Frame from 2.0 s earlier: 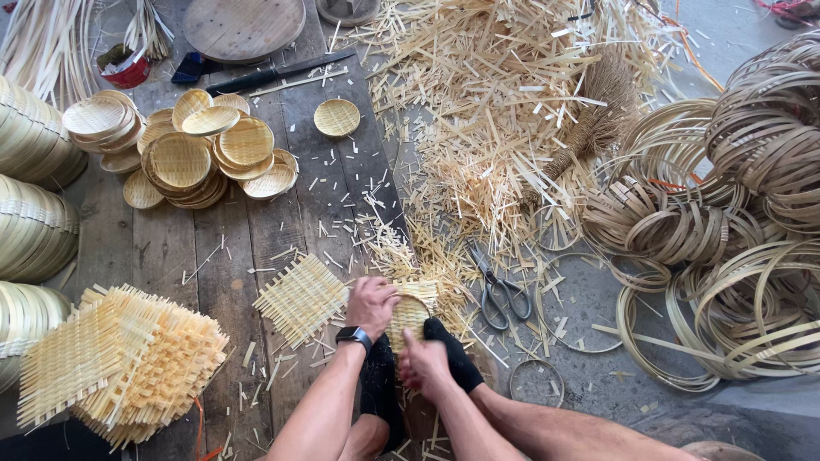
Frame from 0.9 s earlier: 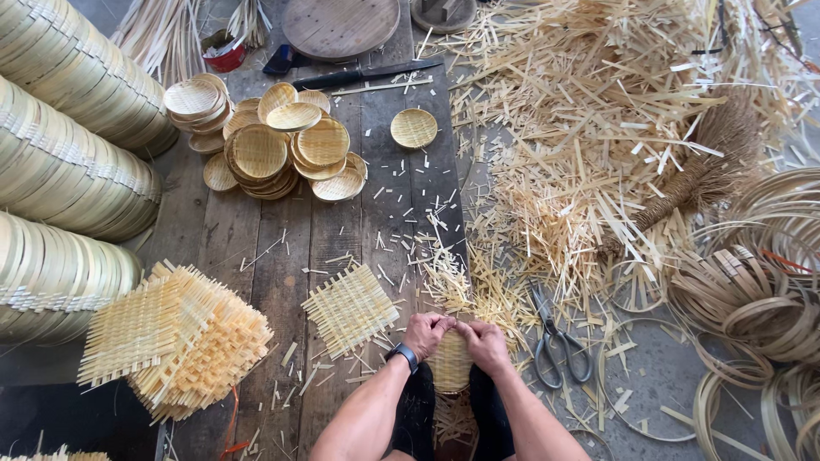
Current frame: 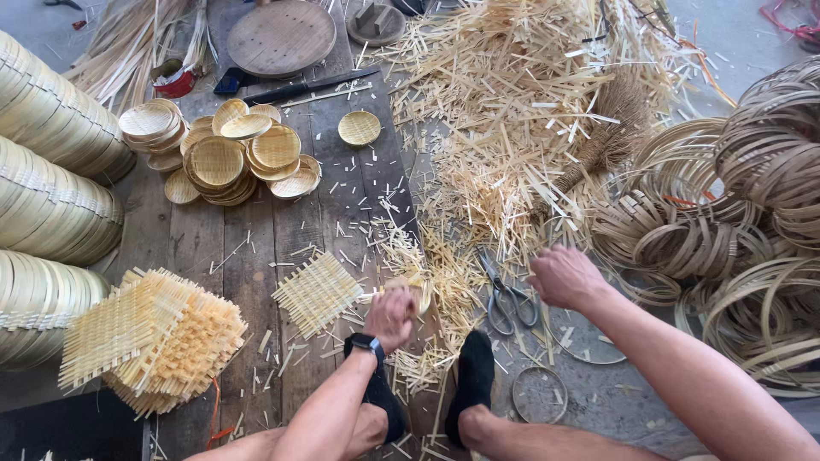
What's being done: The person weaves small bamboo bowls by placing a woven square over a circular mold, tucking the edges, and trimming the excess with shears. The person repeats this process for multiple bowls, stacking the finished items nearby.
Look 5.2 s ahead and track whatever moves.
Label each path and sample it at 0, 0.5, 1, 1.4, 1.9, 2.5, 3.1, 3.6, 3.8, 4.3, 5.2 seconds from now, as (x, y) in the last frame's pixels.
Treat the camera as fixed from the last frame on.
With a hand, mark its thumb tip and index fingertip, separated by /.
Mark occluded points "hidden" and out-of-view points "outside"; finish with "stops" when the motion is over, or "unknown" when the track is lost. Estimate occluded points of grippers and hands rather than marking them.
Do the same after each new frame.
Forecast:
metal shears: (502, 291) (493, 297) (496, 323) (454, 316) (453, 310) (457, 309) (448, 311) (442, 310) (452, 313) (450, 309) (445, 314)
round wooden mold: (407, 298) (394, 318) (398, 293) (403, 295) (407, 298) (404, 300) (402, 301) (399, 303) stops
left hand: (404, 318)/(409, 307) (405, 336)/(401, 302) (412, 309)/(401, 284) (409, 308)/(398, 285) (411, 311)/(397, 287) (412, 318)/(410, 291) (410, 320)/(404, 290) (412, 320)/(410, 294) (410, 319)/(393, 293) (404, 324)/(400, 297) (400, 326)/(395, 299)
right hand: (529, 277)/(545, 281) (497, 325)/(509, 306) (488, 350)/(508, 349) (457, 331)/(480, 321) (472, 314)/(482, 308) (474, 317)/(488, 305) (463, 324)/(477, 305) (465, 317)/(474, 311) (472, 322)/(484, 309) (461, 317)/(479, 306) (459, 323)/(473, 305)

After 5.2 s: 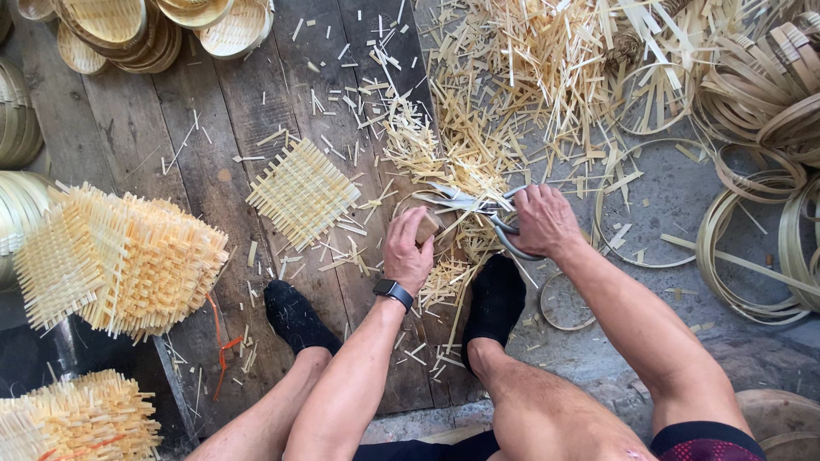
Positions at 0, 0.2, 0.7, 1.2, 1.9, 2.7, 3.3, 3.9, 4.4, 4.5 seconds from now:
metal shears: (486, 210) (486, 212) (485, 213) (543, 174) (561, 182) stops
round wooden mold: (424, 223) (426, 225) (426, 226) (434, 224) (450, 236) (450, 236) (473, 238) (447, 251) (420, 242) (421, 242)
woven bamboo piece: hidden hidden hidden hidden hidden hidden (426, 252) outside stops
thin bamboo ring: hidden hidden hidden hidden (455, 235) (437, 234) (429, 249) hidden hidden hidden
left hand: (430, 238)/(423, 207) (421, 242)/(430, 210) (407, 239)/(435, 218) (447, 246)/(433, 212) (439, 221)/(430, 214) (418, 235)/(422, 232) (403, 228)/(404, 228) (428, 222)/(430, 249) (332, 231)/(312, 196) (332, 235)/(312, 202)
right hand: (504, 224)/(524, 200) (519, 219)/(526, 208) (512, 223)/(525, 212) (547, 207)/(575, 194) (479, 219)/(483, 220) (464, 240)/(471, 246) (494, 234)/(485, 244) (472, 249)/(458, 246) (446, 243)/(441, 249) (445, 243)/(441, 251)

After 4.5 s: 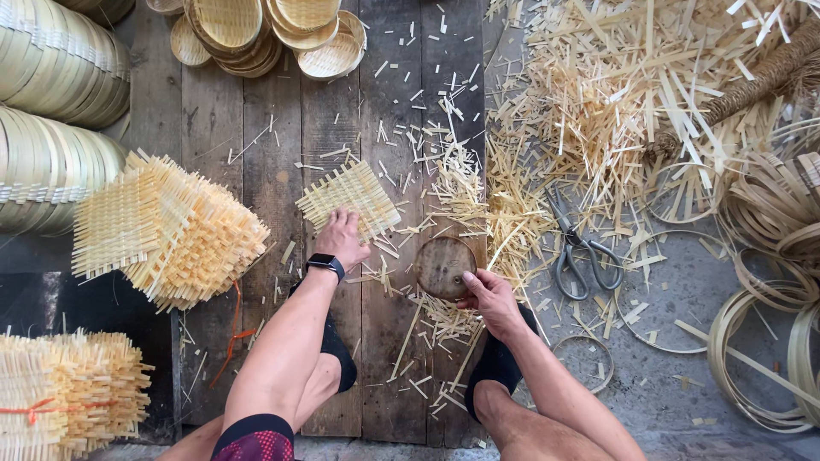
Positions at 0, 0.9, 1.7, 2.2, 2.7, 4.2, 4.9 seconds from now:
woven bamboo piece: (348, 205) (455, 256) (445, 257) (461, 249) stops
thin bamboo ring: (583, 366) (583, 366) (583, 366) (622, 352) (602, 360) (454, 284) (451, 297)
left hand: (360, 243)/(350, 209) (430, 274)/(421, 252) (418, 260)/(402, 242) (412, 232)/(402, 218) (514, 271)/(527, 268) (403, 212)/(412, 239) (429, 223)/(422, 241)
right hand: (467, 274)/(460, 282) (480, 267)/(480, 260) (534, 271)/(537, 268) (654, 339)/(659, 340) (586, 277)/(597, 261) (519, 222)/(503, 250) (487, 229)/(491, 264)

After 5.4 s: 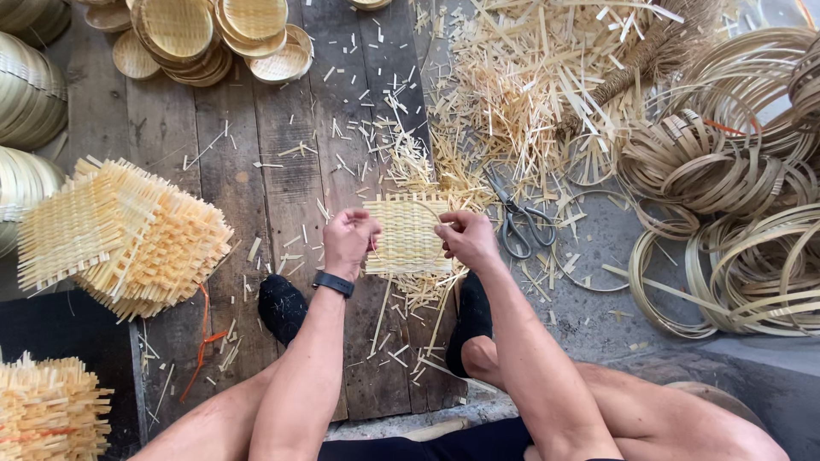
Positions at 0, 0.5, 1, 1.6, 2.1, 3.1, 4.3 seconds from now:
woven bamboo piece: (407, 236) (407, 236) (407, 236) (407, 236) (409, 222) (422, 227) (426, 201)
left hand: (375, 220)/(371, 214) (376, 231)/(374, 229) (376, 224)/(373, 222) (381, 232)/(378, 228) (380, 224)/(377, 218) (420, 199)/(415, 200) (407, 219)/(406, 207)
right hand: (438, 226)/(440, 222) (434, 227)/(440, 223) (433, 223)/(437, 220) (436, 226)/(442, 221) (438, 225)/(444, 220) (410, 256)/(409, 271) (562, 155)/(573, 164)

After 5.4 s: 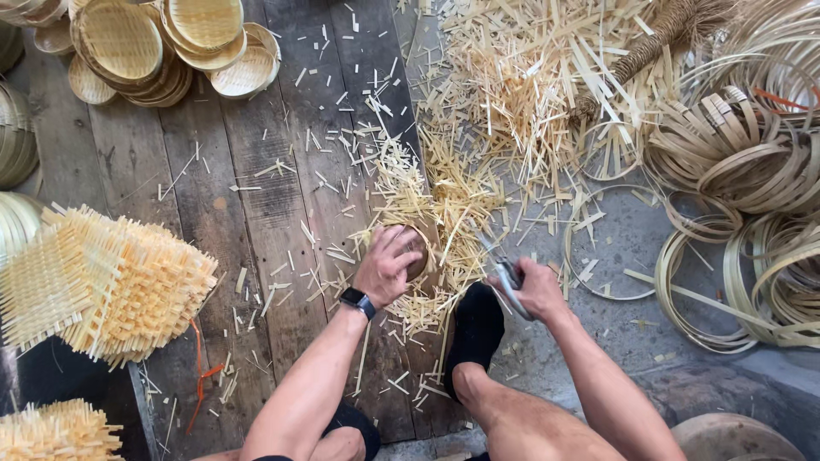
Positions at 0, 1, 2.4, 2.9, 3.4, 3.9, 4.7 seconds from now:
metal shears: (504, 271) (459, 255) (457, 265) (450, 269) (453, 265) (461, 265) (462, 266)
round wooden mold: (404, 250) (396, 263) (402, 272) stops
left hand: (401, 258)/(415, 243) (405, 273)/(386, 242) (405, 286)/(400, 255) (414, 290)/(410, 260) (407, 286)/(401, 256) (410, 283)/(408, 257) (395, 290)/(412, 256)
right hand: (492, 285)/(516, 279) (483, 261)/(493, 252) (472, 275)/(485, 257) (474, 281)/(484, 269) (477, 277)/(487, 262) (486, 267)/(495, 263) (489, 274)/(494, 268)

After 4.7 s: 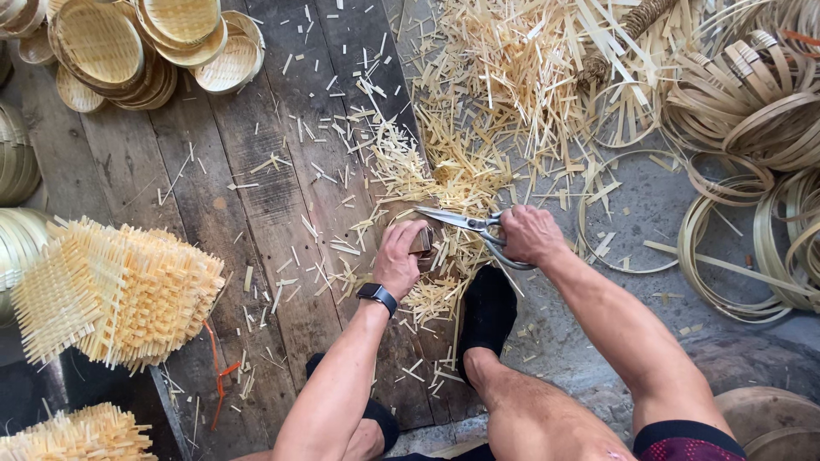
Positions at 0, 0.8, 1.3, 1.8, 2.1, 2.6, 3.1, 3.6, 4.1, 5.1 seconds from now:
metal shears: (478, 227) (525, 203) stops
round wooden mold: (413, 239) (427, 252) (427, 252) (426, 262) (439, 263) (444, 275) (395, 261) stops
woven bamboo piece: hidden hidden hidden (424, 238) (411, 260) (111, 32) hidden hidden hidden hidden
woven bamboo square: (56, 298) (56, 298) (56, 298) (56, 298) (56, 298) (56, 298) (56, 298) (71, 311) (94, 231) (288, 218)
thin bamboo ring: hidden (428, 252) (423, 253) (424, 241) (411, 260) hidden hidden hidden hidden hidden
left hand: (408, 256)/(422, 222) (411, 232)/(410, 224) (401, 258)/(408, 256) (410, 254)/(411, 246) (392, 242)/(398, 250) (263, 196)/(287, 195) (360, 254)/(345, 240) (35, 340)/(40, 371) (95, 295)/(91, 294) (292, 253)/(293, 246)
right hand: (506, 233)/(512, 227) (449, 236)/(453, 238) (448, 250)/(453, 254) (434, 259)/(451, 248) (448, 249)/(447, 255) (453, 257)/(454, 266) (418, 260)/(415, 267) (444, 260)/(438, 264) (444, 258)/(439, 263) (437, 268)/(432, 271)

